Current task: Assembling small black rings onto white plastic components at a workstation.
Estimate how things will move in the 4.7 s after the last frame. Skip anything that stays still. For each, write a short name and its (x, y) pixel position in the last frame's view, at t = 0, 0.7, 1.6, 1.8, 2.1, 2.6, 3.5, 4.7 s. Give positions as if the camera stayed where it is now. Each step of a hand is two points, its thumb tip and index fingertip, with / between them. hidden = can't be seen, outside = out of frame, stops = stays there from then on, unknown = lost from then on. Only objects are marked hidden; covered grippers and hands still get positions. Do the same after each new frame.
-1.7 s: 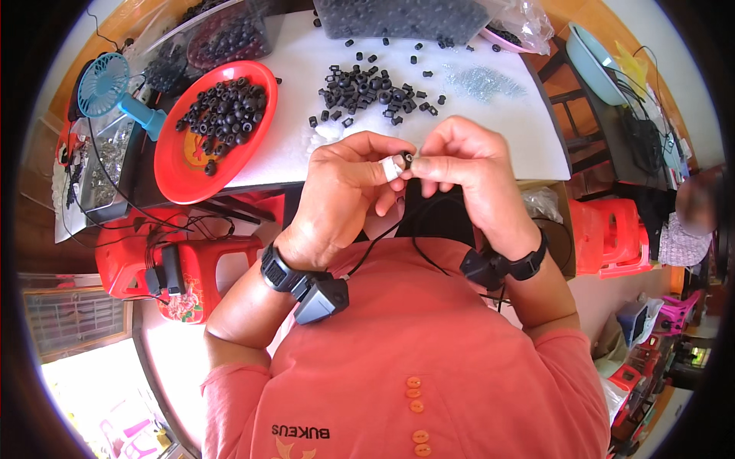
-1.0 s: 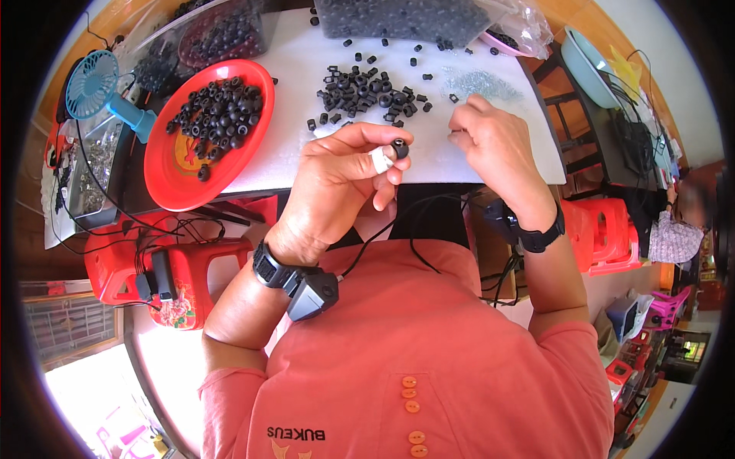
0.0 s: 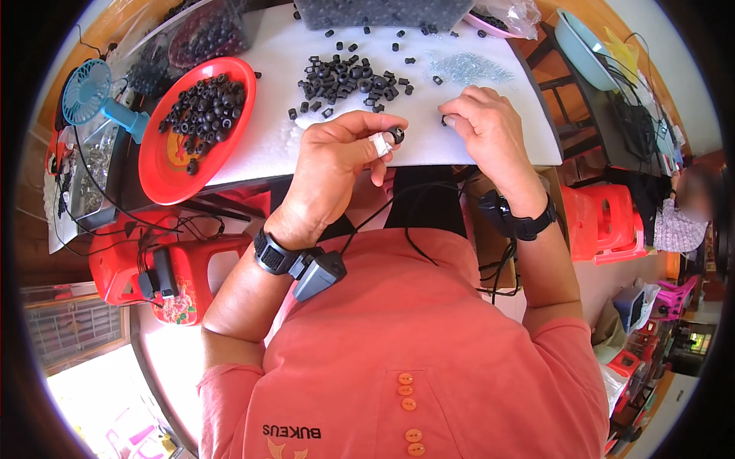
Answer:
small black plastic insert: (446, 119) (403, 121) (399, 131) (402, 132) (400, 133) hidden hidden hidden
left hand: (389, 137)/(400, 125) (390, 135)/(398, 128) (391, 137)/(393, 132) (392, 140)/(394, 133) (391, 139)/(393, 133) (395, 145)/(398, 137) (379, 135)/(382, 128) (226, 101)/(222, 89)
right hand: (454, 117)/(449, 114) (412, 122)/(411, 115) (414, 136)/(409, 126) (412, 143)/(411, 132) (408, 141)/(408, 132) (414, 143)/(416, 137) (398, 144)/(400, 137) (452, 92)/(447, 85)

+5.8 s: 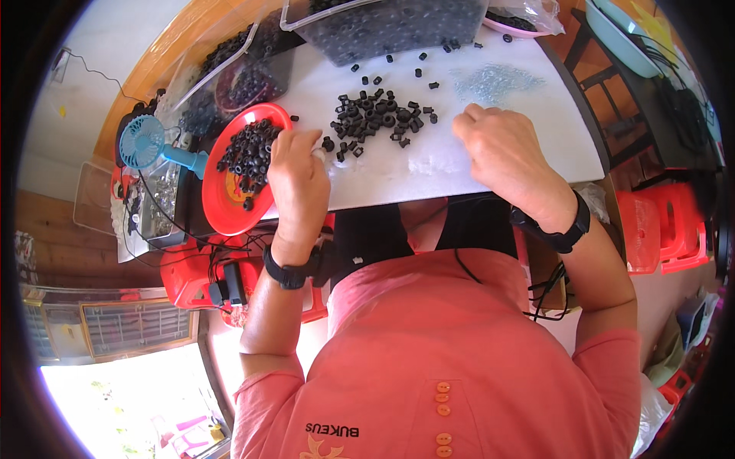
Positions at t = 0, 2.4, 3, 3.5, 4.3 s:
small black plastic insert: (459, 110) (459, 110) (459, 110) (459, 110) (478, 139)
round black plastic cap: (327, 145) (417, 173) (416, 177) (405, 168) (402, 169)
left hand: (314, 157)/(321, 137) (398, 172)/(405, 152) (405, 179)/(417, 161) (391, 172)/(404, 156) (387, 174)/(404, 159)
right hand: (477, 145)/(472, 139) (432, 167)/(439, 168) (427, 180)/(429, 181) (476, 132)/(475, 127) (491, 134)/(494, 134)

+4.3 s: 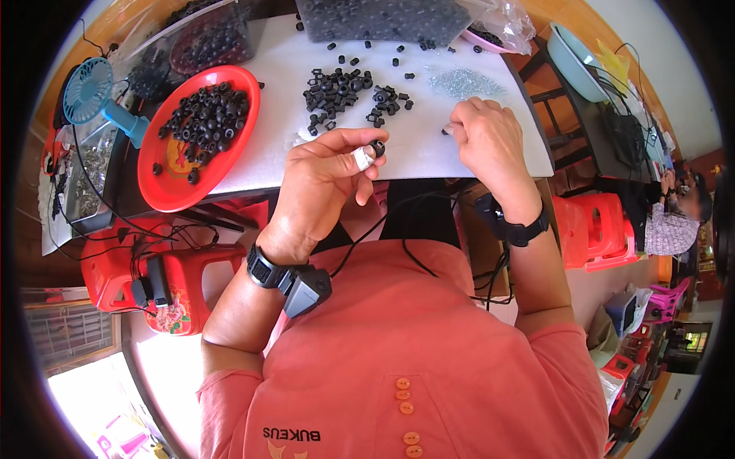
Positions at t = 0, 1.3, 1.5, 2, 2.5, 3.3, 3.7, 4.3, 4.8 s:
small black plastic insert: (446, 131) (403, 125) (386, 130) (384, 134) (392, 144) (389, 143) (389, 142) (394, 148) (385, 148)
left hand: (364, 151)/(380, 138) (371, 143)/(382, 134) (373, 143)/(382, 133) (377, 143)/(379, 136) (384, 151)/(385, 146) (381, 153)/(383, 147) (382, 150)/(383, 144) (384, 154)/(385, 146) (377, 150)/(378, 144)
right hand: (455, 129)/(458, 129) (411, 127)/(413, 118) (396, 127)/(396, 121) (391, 136)/(394, 132) (400, 149)/(401, 140) (396, 146)/(395, 140) (397, 146)/(395, 139) (405, 155)/(405, 144) (398, 149)/(396, 144)

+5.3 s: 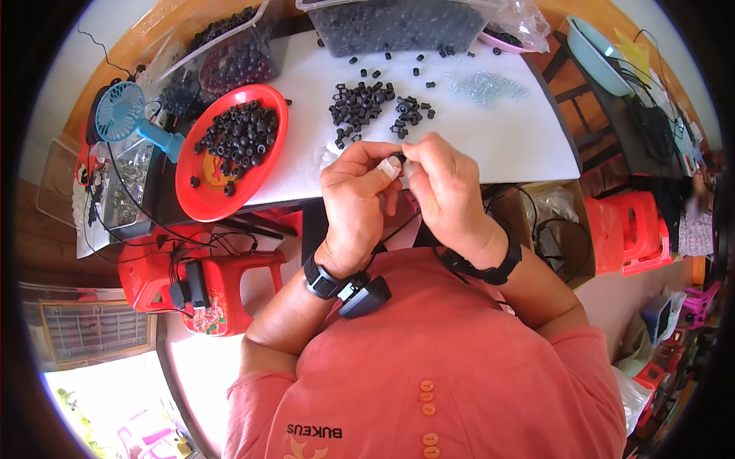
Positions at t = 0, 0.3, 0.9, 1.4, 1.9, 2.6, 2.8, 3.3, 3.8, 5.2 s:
round black plastic cap: (399, 158) (406, 159) (410, 175) hidden hidden hidden hidden hidden hidden hidden
left hand: (396, 158)/(399, 150) (399, 154)/(404, 149) (401, 167)/(408, 176) (257, 127)/(252, 112) (450, 110)/(457, 99) (464, 112)/(459, 123) (448, 108)/(446, 122) (462, 126)/(457, 122) (458, 129)/(459, 120) (468, 132)/(458, 133)
right hand: (412, 168)/(412, 157) (407, 167)/(417, 160) (398, 176)/(419, 173) (473, 115)/(477, 109) (483, 127)/(481, 112) (471, 122)/(470, 115) (461, 119)/(460, 114) (468, 119)/(466, 113) (473, 116)/(472, 105) (479, 124)/(485, 114)

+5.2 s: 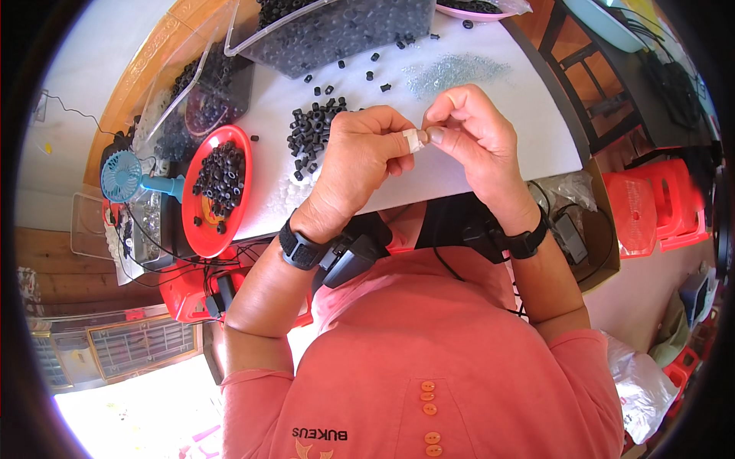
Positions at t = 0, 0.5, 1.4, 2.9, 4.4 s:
round black plastic cap: hidden hidden hidden (366, 146) (380, 156)
left hand: (425, 138)/(416, 140) (417, 133)/(417, 139) (386, 158)/(397, 171) (351, 145)/(370, 129) (366, 158)/(370, 140)
right hand: (433, 128)/(437, 115) (432, 130)/(434, 117) (407, 164)/(402, 152) (394, 146)/(398, 134) (384, 149)/(386, 145)

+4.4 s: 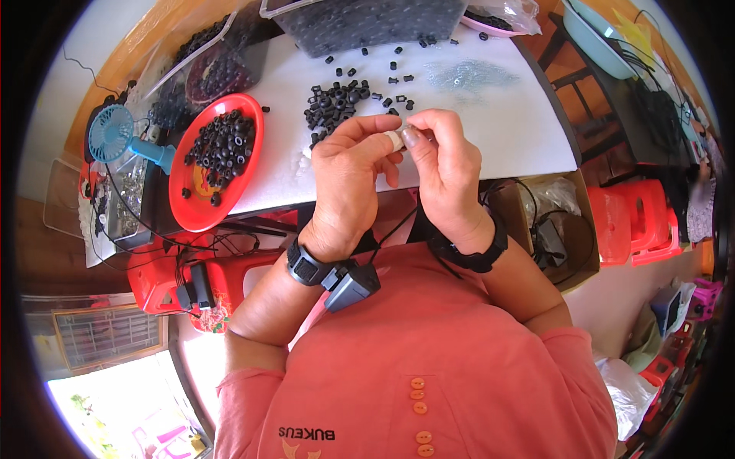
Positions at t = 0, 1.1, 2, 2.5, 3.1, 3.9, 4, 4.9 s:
round black plastic cap: (403, 138) (403, 146) (406, 168) (383, 157) (379, 152) (362, 156) stops
left hand: (392, 137)/(394, 122) (390, 145)/(392, 127) (394, 160)/(401, 166) (376, 161)/(381, 156) (370, 152)/(378, 146) (356, 158)/(363, 152) (352, 157)/(359, 151) (347, 153)/(360, 142)
right hand: (412, 129)/(416, 125) (430, 137)/(428, 129) (431, 146)/(431, 139) (445, 119)/(439, 109) (416, 137)/(415, 129) (429, 133)/(430, 122) (454, 117)/(452, 113) (452, 127)/(451, 122)

